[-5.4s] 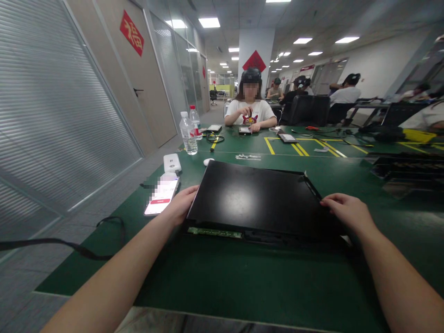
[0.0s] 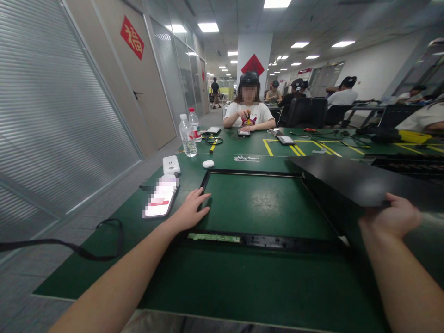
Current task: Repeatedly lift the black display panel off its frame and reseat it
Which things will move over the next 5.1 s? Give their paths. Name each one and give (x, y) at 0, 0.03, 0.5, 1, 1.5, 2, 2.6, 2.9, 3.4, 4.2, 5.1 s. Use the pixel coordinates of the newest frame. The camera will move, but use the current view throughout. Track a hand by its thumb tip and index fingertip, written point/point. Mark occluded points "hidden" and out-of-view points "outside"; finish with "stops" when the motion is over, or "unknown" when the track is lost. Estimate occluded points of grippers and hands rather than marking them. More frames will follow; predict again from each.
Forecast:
black display panel: (361, 178) (360, 179) (356, 182) (352, 184) (350, 184) (349, 184) (339, 176) (312, 173) (276, 190) (255, 188) (257, 192)
left hand: (208, 208)/(210, 196) (208, 208)/(210, 196) (208, 208)/(211, 194) (208, 207)/(210, 193) (208, 209)/(211, 198) (208, 208)/(211, 199) (205, 201)/(210, 195) (202, 190)/(204, 187) (199, 191)/(204, 184) (192, 187)/(195, 178) (201, 194)/(198, 186)
right hand: (381, 196)/(395, 202) (380, 197)/(394, 202) (369, 199)/(383, 201) (359, 204)/(372, 203) (359, 206)/(369, 203) (358, 206)/(371, 203) (357, 193)/(367, 191) (356, 193)/(361, 186) (339, 197)/(340, 193) (322, 198)/(317, 190) (322, 196)/(324, 191)

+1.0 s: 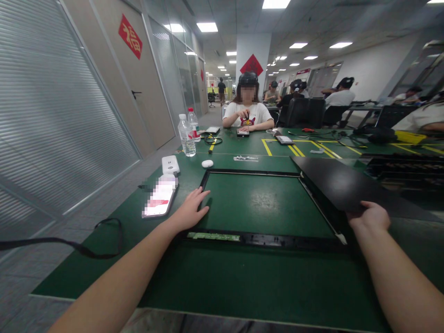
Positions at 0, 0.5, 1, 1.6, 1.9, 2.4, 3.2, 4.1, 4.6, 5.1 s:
black display panel: (350, 183) (347, 183) (346, 183) (337, 175) (311, 172) (275, 189) (254, 187) (256, 191) (259, 195) (259, 196)
left hand: (208, 207)/(210, 193) (208, 208)/(211, 198) (208, 208)/(210, 198) (205, 200)/(209, 194) (202, 189)/(204, 187) (199, 190)/(203, 183) (192, 186)/(194, 177) (201, 193)/(198, 185) (205, 199)/(201, 190) (205, 200)/(201, 191)
right hand: (357, 203)/(369, 202) (356, 205)/(366, 202) (356, 204)/(368, 202) (354, 192)/(364, 189) (353, 192)/(358, 185) (337, 195)/(338, 191) (320, 197)/(316, 189) (320, 195)/(322, 190) stops

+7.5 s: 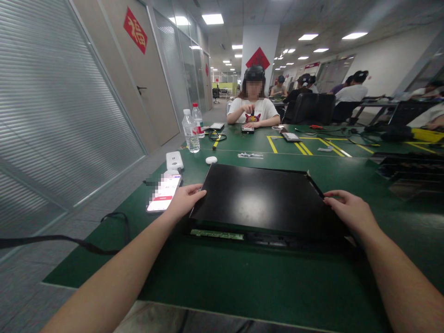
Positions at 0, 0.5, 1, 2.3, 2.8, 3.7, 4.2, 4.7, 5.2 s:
left hand: (207, 192)/(205, 188) (207, 195)/(205, 193) (206, 196)/(206, 198) (210, 199)/(205, 200) (210, 199)/(207, 198) stops

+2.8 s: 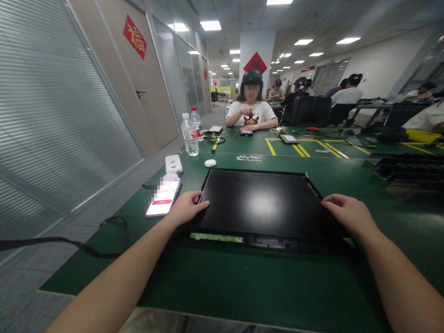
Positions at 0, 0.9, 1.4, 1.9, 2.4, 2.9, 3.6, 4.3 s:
left hand: (209, 202)/(206, 201) (209, 202)/(206, 200) (210, 202)/(206, 199) (210, 203)/(206, 202) (210, 204)/(206, 200) (210, 203)/(206, 198) (210, 199)/(205, 191) (210, 196)/(206, 189)

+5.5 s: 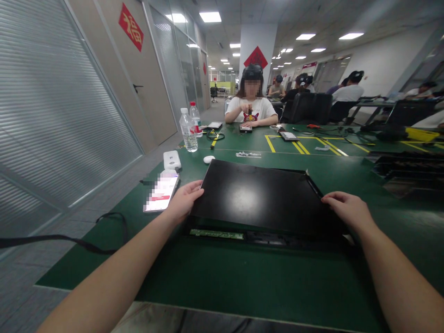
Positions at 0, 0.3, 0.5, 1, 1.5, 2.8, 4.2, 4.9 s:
left hand: (207, 192)/(207, 183) (206, 189)/(205, 183) (205, 194)/(204, 188) (204, 184)/(203, 187) (192, 179)/(186, 189) (199, 195)/(198, 193) (202, 186)/(202, 181) (207, 186)/(198, 179)

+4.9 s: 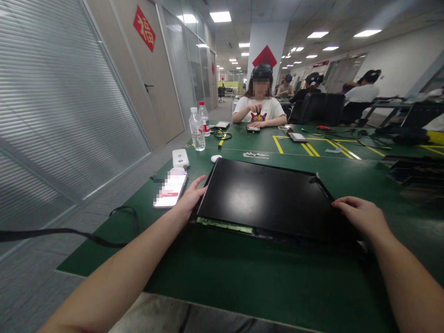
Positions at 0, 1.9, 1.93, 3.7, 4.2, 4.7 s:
black display panel: (270, 196) (264, 197) (264, 197) (375, 179) (376, 185) (366, 187)
left hand: (215, 185)/(205, 177) (216, 191)/(210, 190) (216, 191)/(210, 189) (192, 175)/(197, 180) (193, 176)/(196, 182) (196, 175)/(197, 183)
right hand: (335, 203)/(334, 207) (331, 202)/(331, 203) (331, 202)/(331, 203) (413, 194)/(409, 193) (420, 202)/(410, 200) (377, 209)/(390, 205)

